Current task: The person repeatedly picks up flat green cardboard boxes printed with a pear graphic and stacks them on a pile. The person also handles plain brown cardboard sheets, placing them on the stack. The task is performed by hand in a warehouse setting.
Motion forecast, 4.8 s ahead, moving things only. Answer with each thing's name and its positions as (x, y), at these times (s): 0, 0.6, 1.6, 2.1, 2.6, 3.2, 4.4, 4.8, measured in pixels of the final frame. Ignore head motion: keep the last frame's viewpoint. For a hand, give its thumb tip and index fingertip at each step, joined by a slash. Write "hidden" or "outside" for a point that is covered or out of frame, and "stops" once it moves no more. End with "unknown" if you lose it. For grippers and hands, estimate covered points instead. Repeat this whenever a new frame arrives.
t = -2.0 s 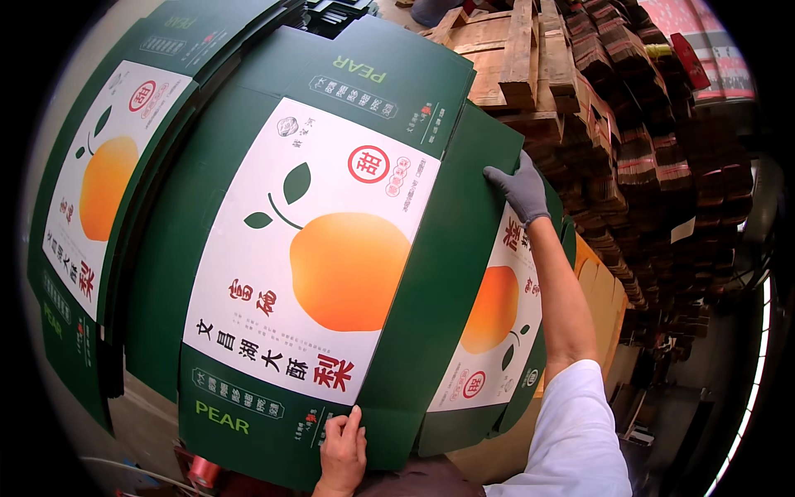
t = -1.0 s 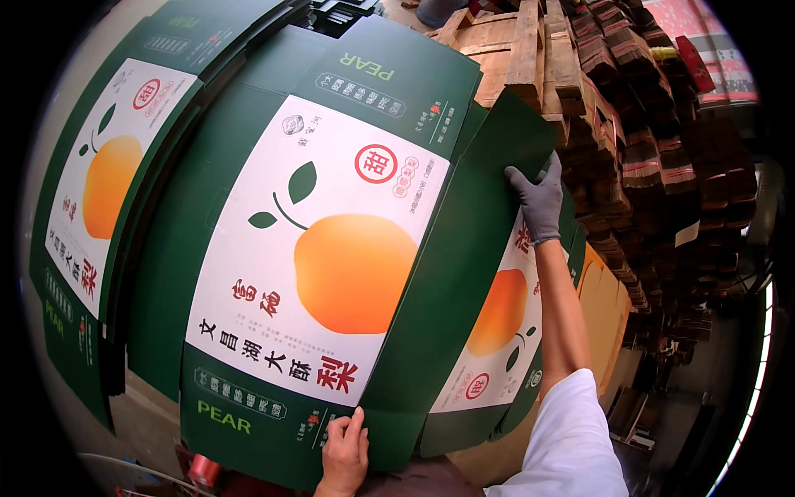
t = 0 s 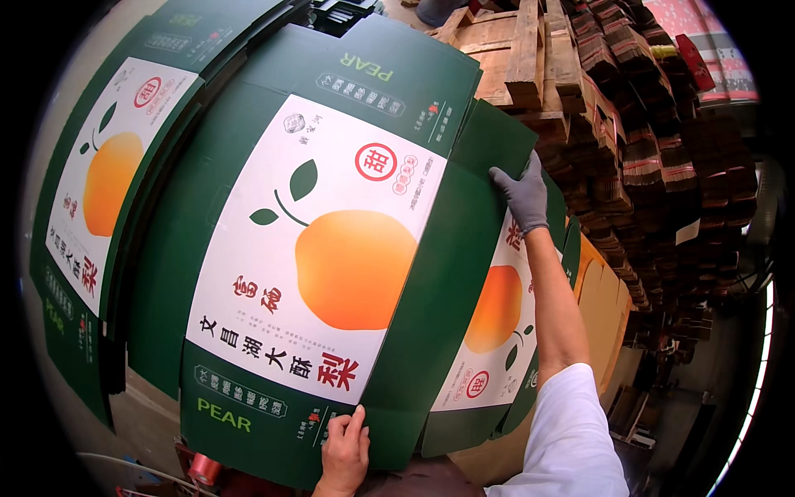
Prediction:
green box sheet printed PEAR: (102, 201) (102, 201) (102, 201) (102, 201) (102, 201) (93, 197) (314, 296) (310, 247)
left hand: (367, 432)/(361, 410) (390, 341)/(398, 308) (389, 340)/(398, 307) (291, 319)/(282, 285) (295, 305)/(286, 271) (121, 351)/(88, 320) (336, 472)/(332, 455) (319, 444)/(311, 425)
right hand: (493, 171)/(529, 146) (494, 171)/(527, 156) (388, 165)/(408, 133) (376, 193)/(398, 155) (329, 294)/(347, 251) (318, 349)/(335, 306) (433, 302)/(432, 295) (399, 268)/(417, 255)

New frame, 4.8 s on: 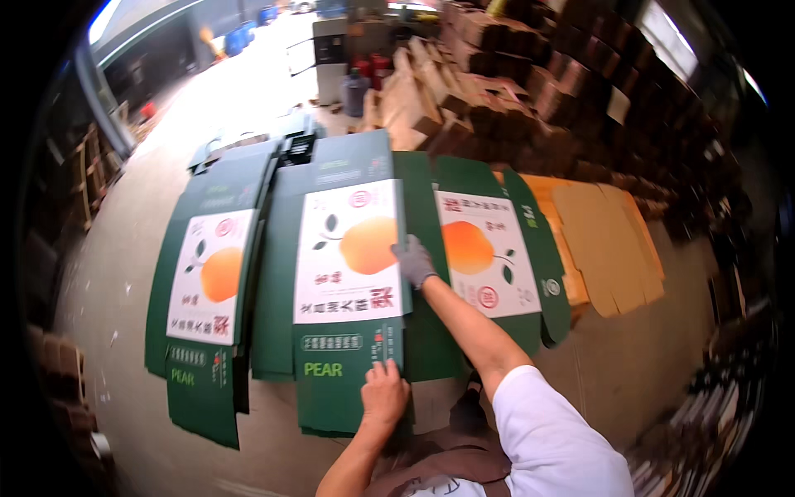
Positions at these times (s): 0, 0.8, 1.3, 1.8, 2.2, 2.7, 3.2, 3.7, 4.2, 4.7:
green box sheet printed PEAR: (342, 252) (353, 276) stops
green box lid sheet with pear graphic and brown back: (605, 246) (602, 250) (606, 249) (650, 205) (540, 225) (512, 250) (495, 248) (475, 248) stops
left hand: (400, 383)/(387, 365) (566, 312)/(577, 301) (564, 319)/(574, 302) (600, 261)/(595, 253) (477, 266)/(489, 281) (480, 351)/(474, 351) (451, 348)/(447, 347) (424, 355)/(410, 333) stops
right hand: (392, 247)/(403, 241) (627, 299)/(630, 302) (627, 296)/(624, 301) (671, 242)/(671, 237) (547, 320)/(549, 303) (483, 176)/(489, 166) (462, 162)/(470, 157) (438, 157)/(448, 147) stops

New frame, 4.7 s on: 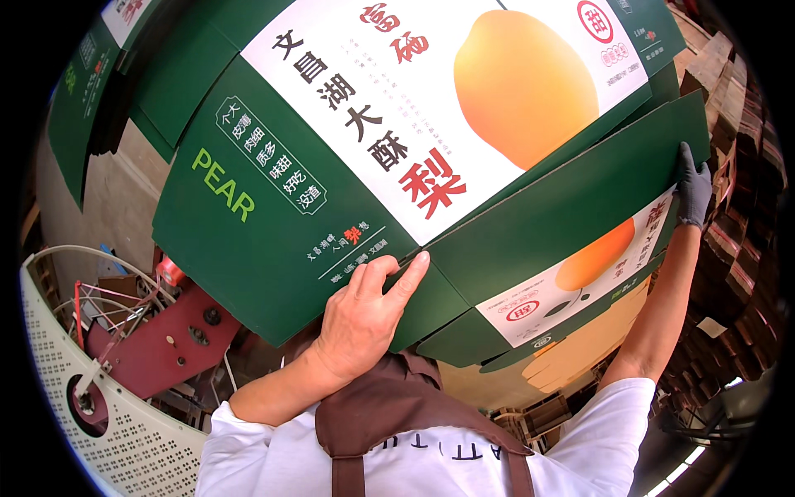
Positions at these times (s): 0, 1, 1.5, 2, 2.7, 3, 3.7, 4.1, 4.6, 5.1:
green box lid sheet with pear graphic and brown back: (584, 255) (580, 249) (580, 232) (579, 229) (576, 230) (574, 228) (584, 226) stops
left hand: (392, 295)/(423, 256) (392, 295)/(416, 256) (390, 297)/(405, 258) (390, 296)/(405, 258) (392, 298)/(407, 260) (498, 206)/(529, 177) (553, 145)/(575, 124) (554, 146)/(575, 124) (411, 72)/(422, 35) (412, 81)/(423, 43)
right hand: (682, 143)/(686, 152) (676, 141)/(684, 147) (667, 134)/(686, 142) (662, 127)/(683, 135) (658, 125)/(680, 132) (659, 123)/(679, 133) (639, 116)/(666, 108) (597, 98)/(621, 81) (498, 102)/(532, 60) (609, 22)/(635, 21)

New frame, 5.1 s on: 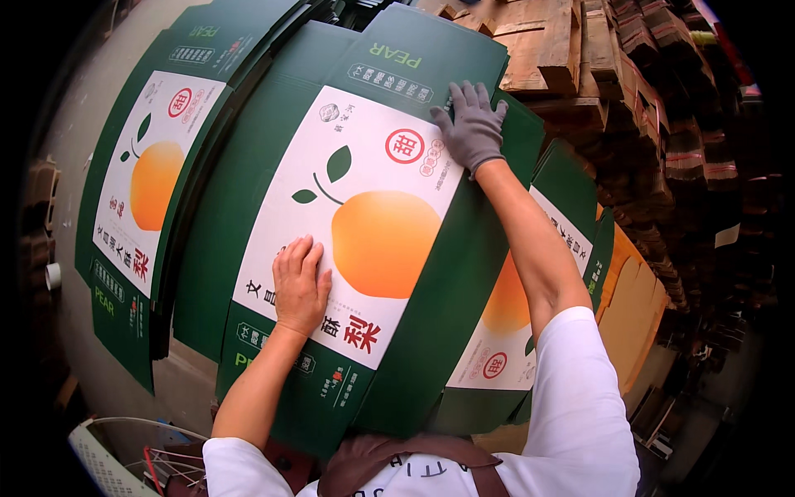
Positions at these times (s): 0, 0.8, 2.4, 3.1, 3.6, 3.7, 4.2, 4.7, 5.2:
green box sheet printed PEAR: (147, 184) (147, 184) (372, 220) (330, 226) (348, 224) stops
green box lid sheet with pear graphic and brown back: (630, 317) (630, 317) (630, 317) (630, 317) (630, 317) (630, 317) (630, 317) (630, 317) (607, 341)
left hand: (326, 271)/(319, 245) (333, 254)/(322, 226) unknown
right hand: (432, 114)/(454, 87) (336, 316)/(355, 276) (450, 266)/(453, 255) (396, 299)/(426, 280) (445, 381)/(465, 369) (467, 391)/(484, 381) (521, 411)/(526, 404) (548, 417)/(548, 413) (591, 397)/(585, 391)

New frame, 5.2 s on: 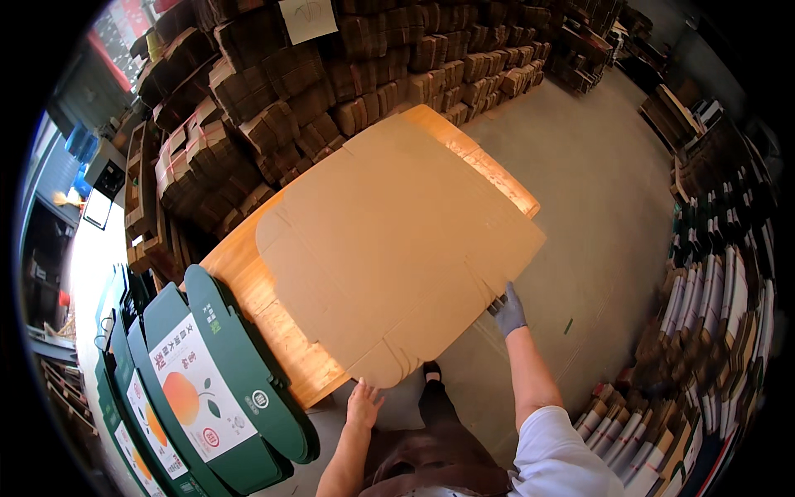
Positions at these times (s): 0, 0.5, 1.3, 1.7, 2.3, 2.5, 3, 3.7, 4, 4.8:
green box lid sheet with pear graphic and brown back: (397, 248) (404, 245) (388, 260) (355, 267) (136, 385) (142, 441) (194, 429) (190, 411) (183, 405) (182, 398)
left hand: (364, 379)/(367, 375) (366, 374)/(364, 365) (340, 404)/(336, 405) (316, 418)/(310, 410) (233, 449)/(242, 438) (167, 472)/(179, 463) (235, 488)/(236, 484) (216, 487)/(214, 482) (213, 482)/(202, 475) (215, 479)/(201, 468)

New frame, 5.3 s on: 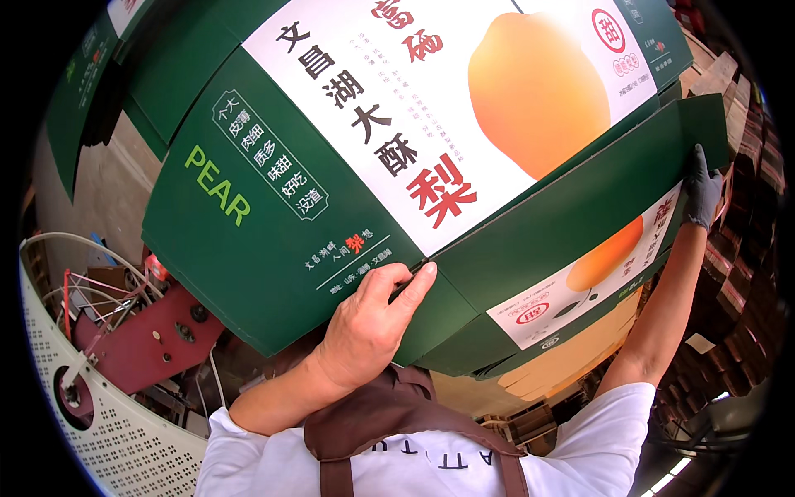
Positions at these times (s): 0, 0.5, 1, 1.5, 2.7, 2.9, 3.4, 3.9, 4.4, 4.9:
green box lid sheet with pear graphic and brown back: (594, 252) (594, 249) (611, 245) (613, 236) (610, 239) (610, 241) (618, 258) stops
left hand: (402, 303)/(428, 267) (404, 299)/(428, 266) (403, 301)/(421, 269) (404, 297)/(422, 266) (570, 162)/(598, 140) (567, 158)/(593, 132) (566, 155)/(591, 129) (390, 98)/(409, 51) (394, 89)/(414, 42) (428, 84)/(442, 41)
right hand: (696, 144)/(697, 152) (697, 140)/(698, 147) (685, 150)/(696, 162) (673, 139)/(688, 154) (672, 132)/(688, 148) (679, 139)/(692, 154) (611, 101)/(631, 91) (515, 106)/(553, 68) (628, 31)/(652, 35) (456, 120)/(520, 90)

